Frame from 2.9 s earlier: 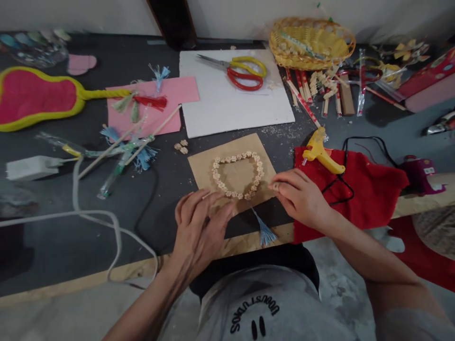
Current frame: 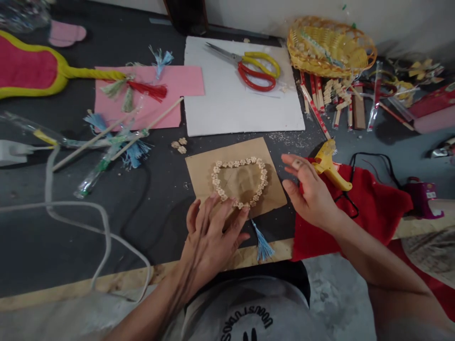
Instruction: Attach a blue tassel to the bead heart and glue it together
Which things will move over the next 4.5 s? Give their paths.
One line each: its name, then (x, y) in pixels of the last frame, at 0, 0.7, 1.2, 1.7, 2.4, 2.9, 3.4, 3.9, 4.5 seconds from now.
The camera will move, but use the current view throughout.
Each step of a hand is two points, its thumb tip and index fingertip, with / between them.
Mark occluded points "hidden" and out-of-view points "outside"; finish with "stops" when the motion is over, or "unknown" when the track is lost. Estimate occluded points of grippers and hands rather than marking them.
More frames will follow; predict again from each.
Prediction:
left hand: (247, 229)/(247, 210) (249, 232)/(246, 213) (248, 231)/(245, 212) (247, 230)/(246, 211) (244, 231)/(246, 213) (243, 228)/(247, 211) (239, 223)/(248, 208) stops
right hand: (283, 184)/(277, 161) (275, 182)/(274, 153) (274, 184)/(276, 152) (252, 162)/(242, 151) (251, 127)/(251, 131) (287, 224)/(277, 218) (266, 232)/(262, 227) (266, 204)/(262, 197) (251, 205)/(251, 201)

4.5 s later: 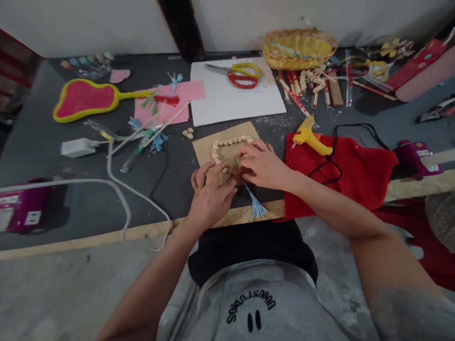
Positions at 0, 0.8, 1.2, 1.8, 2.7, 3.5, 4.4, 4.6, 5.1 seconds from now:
left hand: (232, 187)/(239, 178) (223, 185)/(234, 178) (223, 186)/(234, 179) (227, 184)/(240, 180) (221, 185)/(241, 176) (227, 187)/(240, 177) (229, 185)/(239, 177) stops
right hand: (243, 174)/(244, 172) (245, 174)/(243, 172) (244, 173)/(242, 172) (244, 175)/(241, 171) (267, 146)/(256, 138) (260, 130)/(256, 116) (252, 127)/(245, 117) (251, 129)/(244, 118) (248, 128)/(242, 118)

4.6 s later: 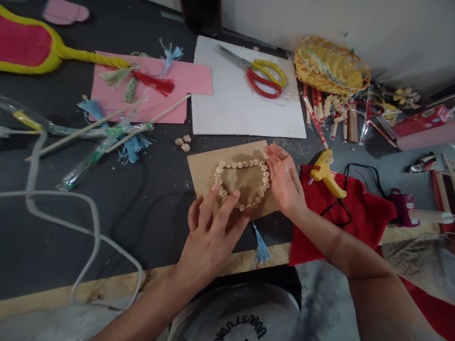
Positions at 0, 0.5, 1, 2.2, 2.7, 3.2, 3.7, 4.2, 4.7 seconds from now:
yellow hot glue gun: (325, 172) (325, 172) (325, 172) (325, 172) (325, 172) (323, 170) (354, 169) (301, 222) (290, 226)
right hand: (282, 167)/(271, 147) (280, 168)/(271, 150) (278, 170)/(269, 149) (238, 211)/(229, 201) (310, 187)/(283, 173) (324, 185)/(328, 172) (346, 183)/(356, 173) (301, 240)/(291, 235) (291, 243)/(281, 227)

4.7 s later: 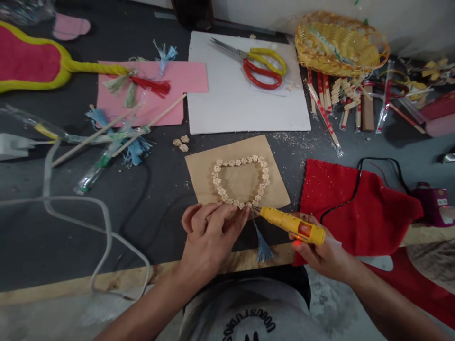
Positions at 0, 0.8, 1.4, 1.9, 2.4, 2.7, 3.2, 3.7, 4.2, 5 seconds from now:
yellow hot glue gun: (292, 225) (290, 228) (290, 230) (295, 227) (289, 226) (290, 228) (289, 229) (319, 221) (320, 181) (315, 179)
right hand: (292, 243)/(283, 226) (291, 247)/(282, 228) (290, 247)/(282, 227) (294, 247)/(288, 240) (291, 244)/(283, 232) (290, 247)/(283, 235) (292, 248)/(282, 233) (319, 241)/(307, 236) (321, 198)/(323, 173) (270, 205)/(258, 200)

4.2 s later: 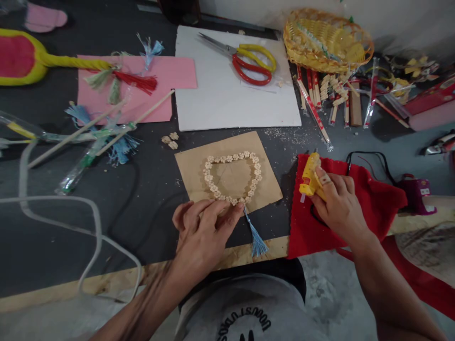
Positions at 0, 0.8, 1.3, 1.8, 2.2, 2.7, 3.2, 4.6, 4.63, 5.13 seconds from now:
yellow hot glue gun: (311, 175) (306, 173) (306, 173) (306, 173) (306, 173) (306, 173) (304, 177) (289, 205) stops
right hand: (312, 192)/(313, 167) (262, 200)/(250, 196) (248, 197)/(247, 197) (250, 199)/(250, 200) (246, 198)/(248, 200) (247, 195)/(247, 197) (297, 205)/(308, 188) (290, 221)/(284, 209) stops

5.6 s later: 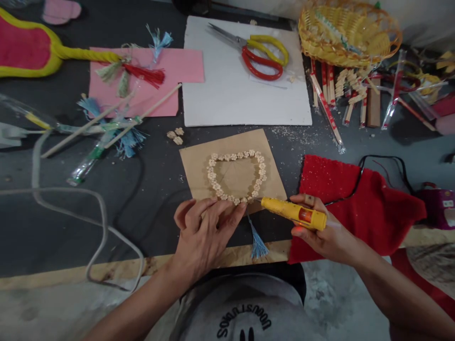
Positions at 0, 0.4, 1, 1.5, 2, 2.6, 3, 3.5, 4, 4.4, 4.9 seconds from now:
yellow hot glue gun: (293, 213) (294, 213) (298, 210) (296, 208) (304, 209) (300, 211) (298, 211) (299, 212) (306, 207) (314, 209) (312, 205)
right hand: (291, 229)/(288, 218) (293, 228)/(291, 216) (296, 226)/(292, 211) (293, 224)/(291, 216) (300, 229)/(294, 217) (299, 228)/(293, 223) (297, 228)/(291, 215) (300, 228)/(293, 212) (307, 224)/(298, 221) (315, 226)/(305, 226) (314, 223)/(304, 223)

